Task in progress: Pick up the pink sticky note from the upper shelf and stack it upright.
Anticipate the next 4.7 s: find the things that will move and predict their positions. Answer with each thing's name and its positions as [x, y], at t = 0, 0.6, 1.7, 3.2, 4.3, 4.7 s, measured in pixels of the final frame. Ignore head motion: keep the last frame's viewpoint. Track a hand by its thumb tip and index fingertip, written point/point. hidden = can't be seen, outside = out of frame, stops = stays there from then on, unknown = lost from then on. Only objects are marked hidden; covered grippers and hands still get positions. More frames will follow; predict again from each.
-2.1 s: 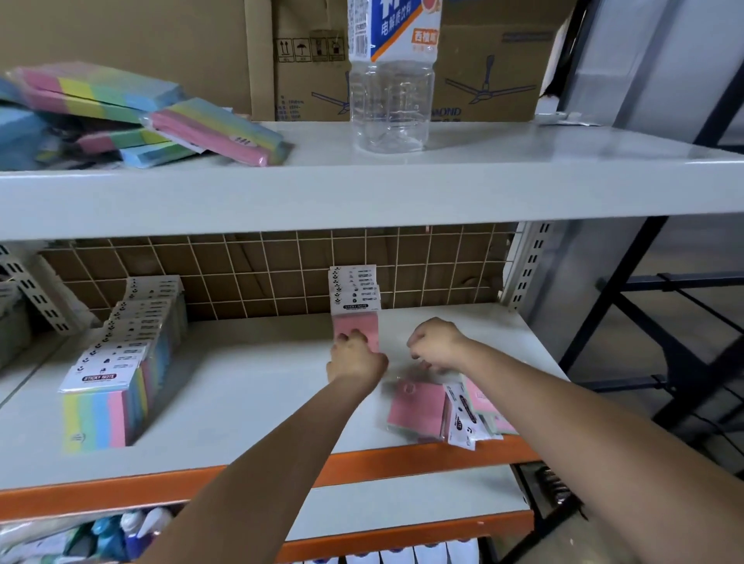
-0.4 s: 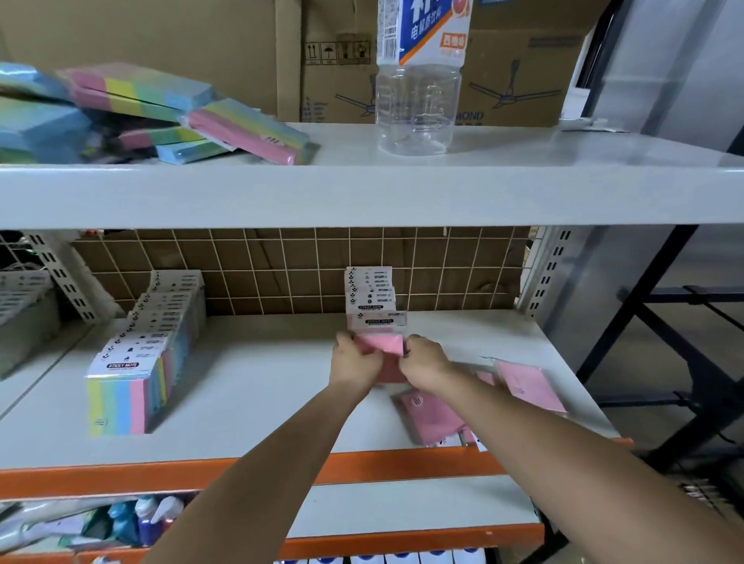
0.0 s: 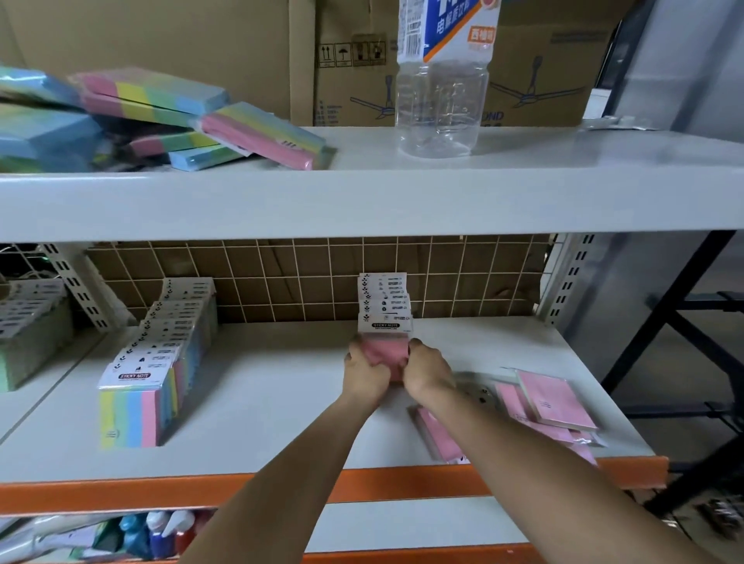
pink sticky note pack: [438, 434] [438, 434] [463, 438] [387, 353] [380, 350] [378, 350]
pink sticky note pack: [556, 400] [556, 400] [556, 400] [556, 400] [556, 400] [603, 421]
left hand: [376, 373]/[363, 342] [386, 371]/[376, 349] [477, 444]/[442, 388] [370, 348]/[363, 349] [419, 340]/[397, 329] [529, 377]/[495, 381]
right hand: [410, 355]/[411, 351] [405, 355]/[412, 351] [473, 370]/[464, 374] [410, 353]/[415, 346] [454, 343]/[455, 338] [544, 374]/[563, 382]

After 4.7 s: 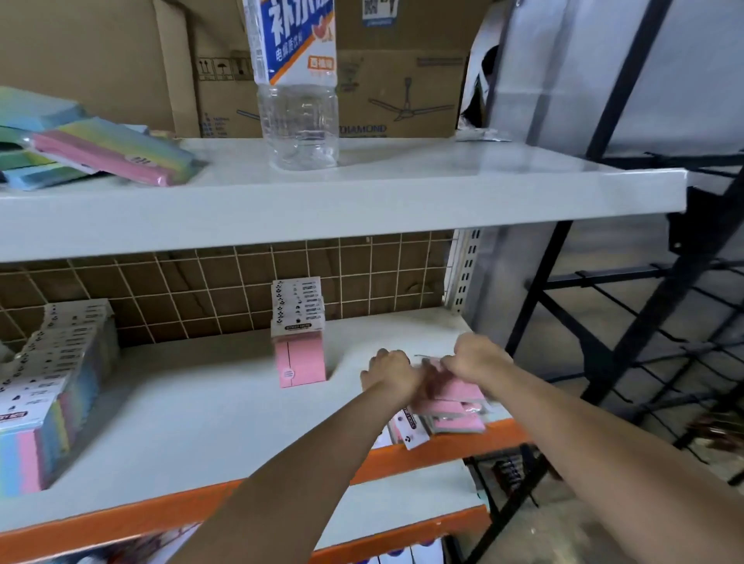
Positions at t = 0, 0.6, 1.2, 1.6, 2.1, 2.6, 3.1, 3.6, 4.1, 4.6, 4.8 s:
pink sticky note pack: [453, 387] [446, 363] [343, 344] [300, 350] [285, 349] [290, 352] [296, 350] [296, 350] [296, 350] [296, 350] hidden
pink sticky note pack: hidden [430, 391] [430, 391] [430, 391] [430, 391] [430, 391] [430, 391] [442, 396] [418, 376] [338, 363] [317, 364]
left hand: [427, 361]/[403, 369] [422, 361]/[411, 352] [336, 360]/[327, 336] [292, 367]/[284, 342] [283, 364]/[270, 349] [284, 369]/[282, 366] [320, 352]/[303, 339] [412, 378]/[384, 369] [397, 378]/[392, 352] [321, 369]/[319, 352] [296, 365]/[291, 346]
right hand: [440, 357]/[457, 362] [452, 358]/[463, 360] [355, 346]/[377, 335] [333, 362]/[344, 344] [322, 359]/[331, 342] [321, 370]/[329, 361] [359, 345]/[358, 337] [448, 375]/[456, 389] [434, 370]/[434, 376] [359, 364]/[365, 349] [343, 364]/[347, 349]

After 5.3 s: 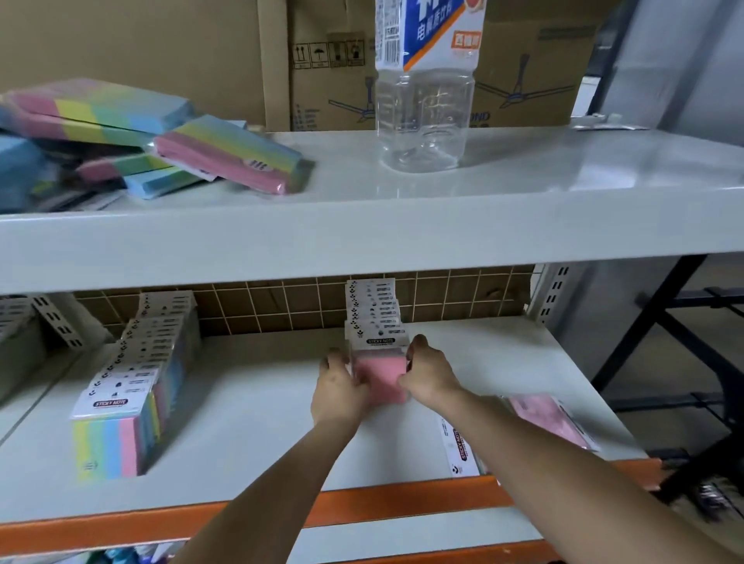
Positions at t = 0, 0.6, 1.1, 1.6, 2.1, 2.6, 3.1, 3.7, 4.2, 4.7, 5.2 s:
pink sticky note pack: [549, 421] [549, 421] [549, 421] [549, 428] [534, 409] [457, 381] [385, 386] [380, 377] stops
pink sticky note pack: hidden hidden hidden hidden [549, 442] [549, 442] [549, 442] [549, 442] [549, 442] [549, 442] [538, 432]
left hand: [364, 378]/[347, 364] [365, 385]/[344, 367] [473, 378]/[450, 358] [533, 411]/[509, 394] [513, 407]/[493, 390] [442, 398]/[431, 363] [369, 395]/[356, 381] [356, 398]/[350, 379] [360, 396]/[347, 383] [484, 397]/[461, 384] [535, 441]/[515, 432]
right hand: [403, 376]/[413, 358] [402, 385]/[409, 371] [506, 384]/[506, 384] [564, 433]/[582, 449] [552, 412]/[554, 424] [463, 395]/[477, 396] [412, 396]/[410, 381] [407, 390]/[414, 372] [405, 391]/[408, 381] [498, 392]/[509, 390] [557, 428]/[573, 429]

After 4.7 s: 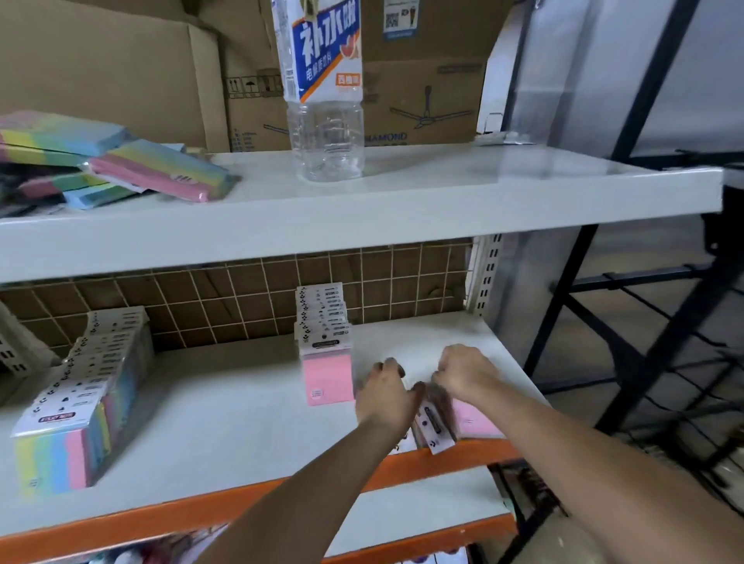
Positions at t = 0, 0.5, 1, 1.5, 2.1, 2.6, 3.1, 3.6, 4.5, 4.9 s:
pink sticky note pack: [474, 420] [470, 406] [443, 392] [387, 366] [324, 373] [319, 375] [318, 372] [327, 371] stops
pink sticky note pack: [436, 427] [436, 427] [436, 427] [436, 427] [436, 427] [436, 427] [436, 427] [436, 427] [476, 406] [437, 382]
left hand: [418, 378]/[399, 370] [464, 413]/[449, 409] [442, 404]/[426, 402] [402, 391]/[368, 372] [315, 383]/[305, 374] [310, 388]/[301, 378] [314, 389]/[296, 383] [405, 381]/[384, 363] [460, 423]/[432, 382] [449, 399]/[398, 394]
right hand: [432, 373]/[443, 371] [484, 400]/[499, 401] [443, 393]/[469, 390] [399, 364]/[406, 353] [333, 380]/[341, 359] [337, 380]/[350, 364] [338, 380]/[363, 365] [433, 383]/[452, 381] [471, 396]/[464, 390] [453, 372]/[444, 367]

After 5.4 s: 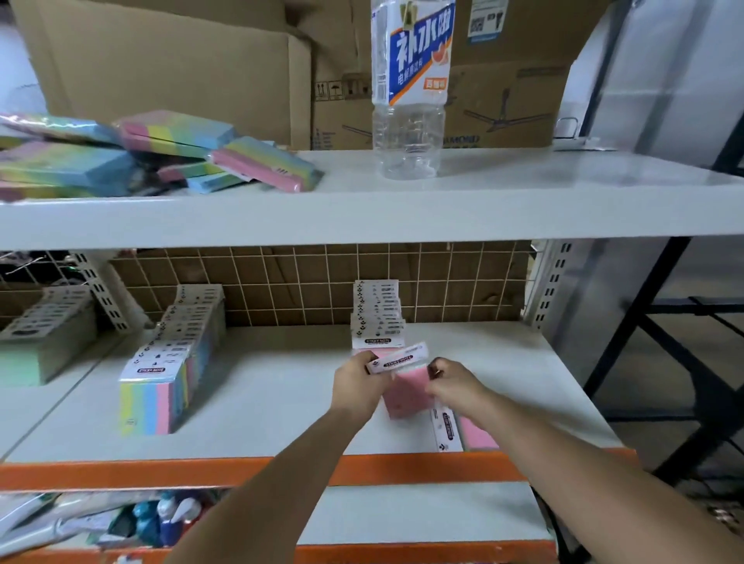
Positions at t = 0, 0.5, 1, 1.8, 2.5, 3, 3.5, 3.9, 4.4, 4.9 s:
pink sticky note pack: [405, 381] [383, 372] [379, 370] [381, 370] [381, 370] [381, 370] hidden hidden hidden hidden
pink sticky note pack: [468, 433] [468, 433] [468, 433] [468, 433] [491, 421] [444, 380] [391, 374] [381, 376] stops
left hand: [386, 379]/[392, 364] [365, 366]/[363, 353] [368, 392]/[351, 380] [407, 389]/[398, 387] [474, 432]/[449, 420] [447, 408]/[435, 380] [376, 388]/[369, 384] [367, 384]/[357, 382] [368, 385]/[354, 372] [365, 386]/[365, 373]
right hand: [430, 391]/[425, 384] [405, 381]/[404, 378] [404, 384]/[413, 369] [478, 405]/[468, 397] [484, 414]/[475, 401] [469, 393]/[457, 378] [404, 391]/[399, 372] [399, 385]/[407, 376] [403, 387]/[409, 379] [396, 387]/[398, 378]

